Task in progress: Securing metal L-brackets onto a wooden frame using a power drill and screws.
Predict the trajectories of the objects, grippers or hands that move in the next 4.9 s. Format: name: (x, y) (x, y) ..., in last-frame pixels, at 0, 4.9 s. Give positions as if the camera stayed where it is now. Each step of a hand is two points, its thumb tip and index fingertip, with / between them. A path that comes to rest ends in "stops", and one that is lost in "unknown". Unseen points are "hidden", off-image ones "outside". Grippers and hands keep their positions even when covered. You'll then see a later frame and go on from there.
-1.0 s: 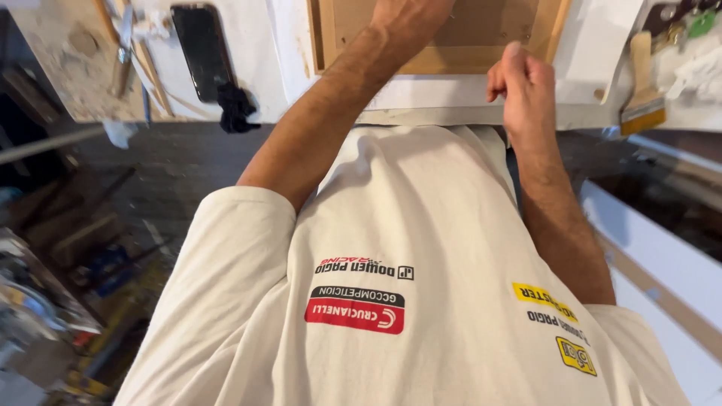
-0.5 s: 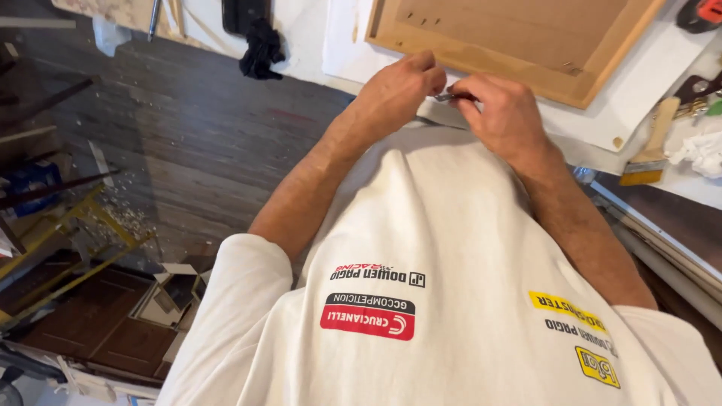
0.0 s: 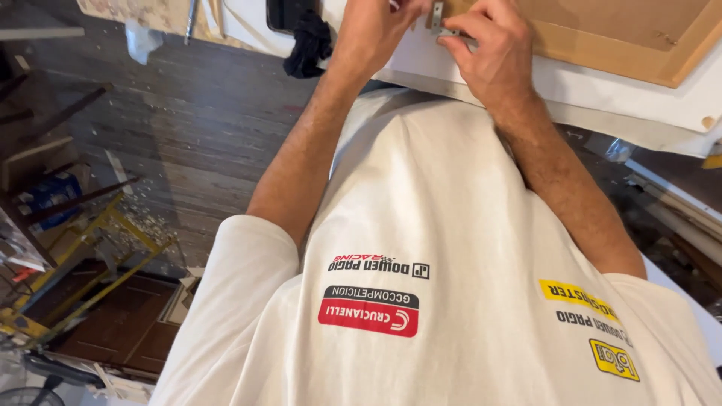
metal L-bracket: (441, 27) (476, 32)
right hand: (437, 40)/(448, 27) (567, 25)/(563, 23)

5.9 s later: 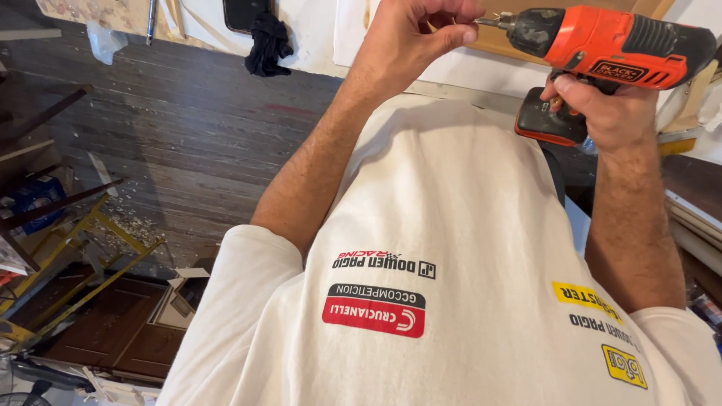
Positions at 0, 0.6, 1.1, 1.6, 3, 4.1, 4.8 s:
orange and black cordless drill: (598, 59) (598, 70) (599, 77) (603, 78) (498, 118) (495, 117) (485, 116)
small brass screw: (455, 20) (474, 21) (486, 26) (489, 24) (406, 70) (419, 30) (407, 29)
left hand: (476, 31)/(480, 11) (469, 24)/(478, 9) (480, 27)/(493, 15) (480, 27)/(493, 15) (397, 70)/(409, 62) (412, 34)/(418, 11) (401, 25)/(408, 19)
right hand: (561, 76)/(564, 64) (560, 87)/(562, 74) (565, 93)/(571, 85) (571, 93)/(574, 79) (468, 133)/(481, 118) (465, 119)/(479, 128) (459, 118)/(464, 117)

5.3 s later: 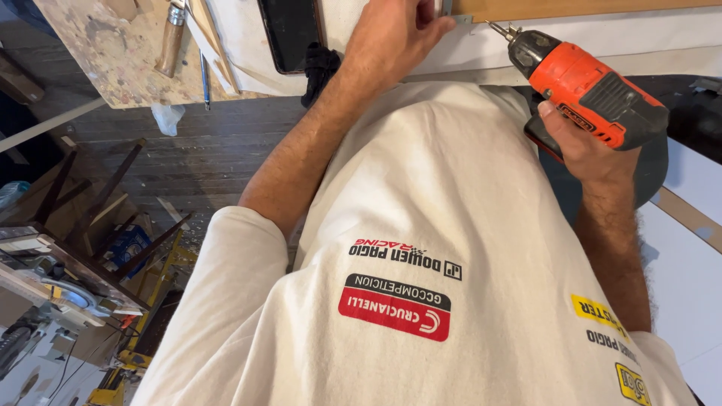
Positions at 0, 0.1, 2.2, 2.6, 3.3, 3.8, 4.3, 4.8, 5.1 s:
orange and black cordless drill: (584, 91) (581, 91) (587, 92) (588, 92) (582, 96) (570, 93) (568, 82) (535, 62) (521, 66)
right hand: (546, 104)/(560, 100) (542, 101)/(563, 110) (548, 100)/(565, 107) (550, 99)/(554, 100) (548, 103)/(549, 108) (544, 95)/(531, 110) (544, 84)/(530, 99) (517, 74)/(532, 73) (511, 79)/(525, 74)

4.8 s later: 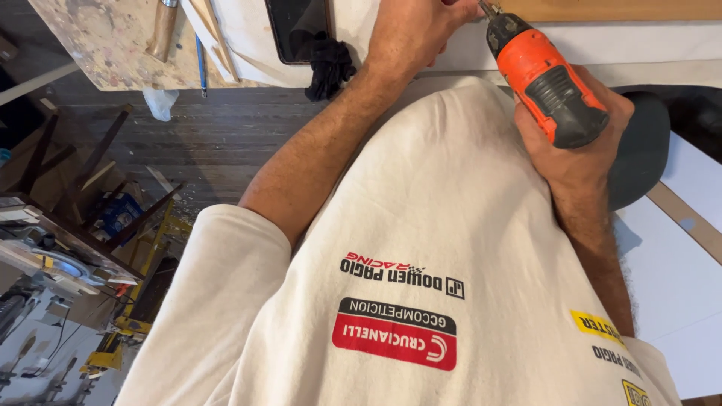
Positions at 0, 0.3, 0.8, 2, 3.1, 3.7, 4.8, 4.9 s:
orange and black cordless drill: (545, 81) (530, 83) (519, 81) (517, 77) (520, 70) (540, 58) outside outside
left hand: (476, 7)/(464, 16) (482, 9)/(448, 15) (481, 11)/(449, 15) (482, 14)/(448, 20) (465, 22)/(450, 25) (472, 20)/(446, 28) (624, 70)/(641, 50) (628, 72)/(637, 59)
right hand: (526, 92)/(541, 92) (519, 96)/(534, 93) (516, 103)/(530, 82) (519, 101)/(528, 82) (523, 96)/(544, 85) (524, 89)/(550, 80) (676, 111)/(675, 132) (680, 109)/(679, 131)

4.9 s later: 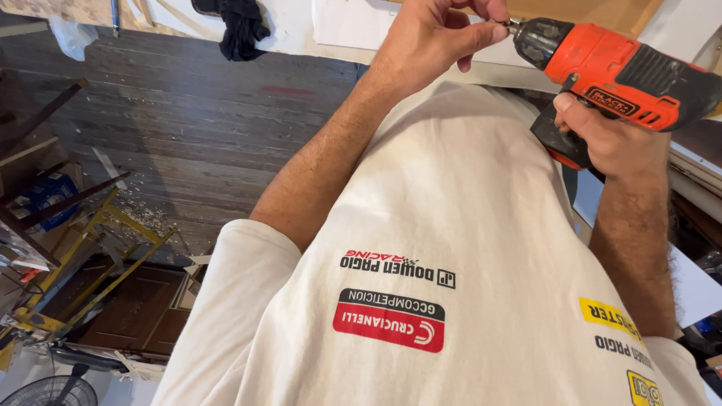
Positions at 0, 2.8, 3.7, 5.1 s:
orange and black cordless drill: (609, 79) (419, 38) (419, 39) (464, 35)
right hand: (565, 93)/(565, 116) (420, 65)/(424, 38) (422, 65)/(435, 38) (442, 58)/(458, 39)

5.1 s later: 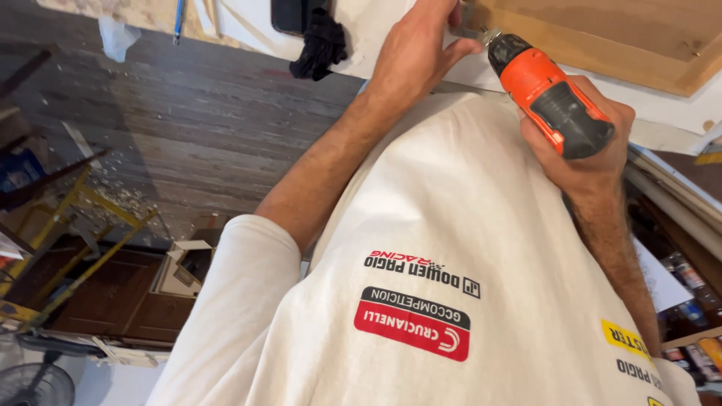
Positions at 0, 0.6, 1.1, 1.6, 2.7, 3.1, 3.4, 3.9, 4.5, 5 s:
orange and black cordless drill: (549, 96) (600, 120) (603, 126) (534, 146) (545, 129) (537, 133) (535, 133) stops
metal L-bracket: (466, 27) hidden hidden hidden hidden hidden hidden (481, 66) stops
left hand: (479, 48)/(456, 19) (525, 55)/(531, 62) (491, 60)/(508, 57) (454, 92)/(456, 93) unknown
right hand: (524, 113)/(541, 98) (558, 127)/(575, 138) (564, 134)/(571, 142) (533, 155)/(539, 139) (535, 149)/(551, 123) (533, 148)/(546, 124) (537, 148)/(546, 124) (542, 147)/(545, 125) (543, 146)/(543, 126) (536, 149)/(542, 127)

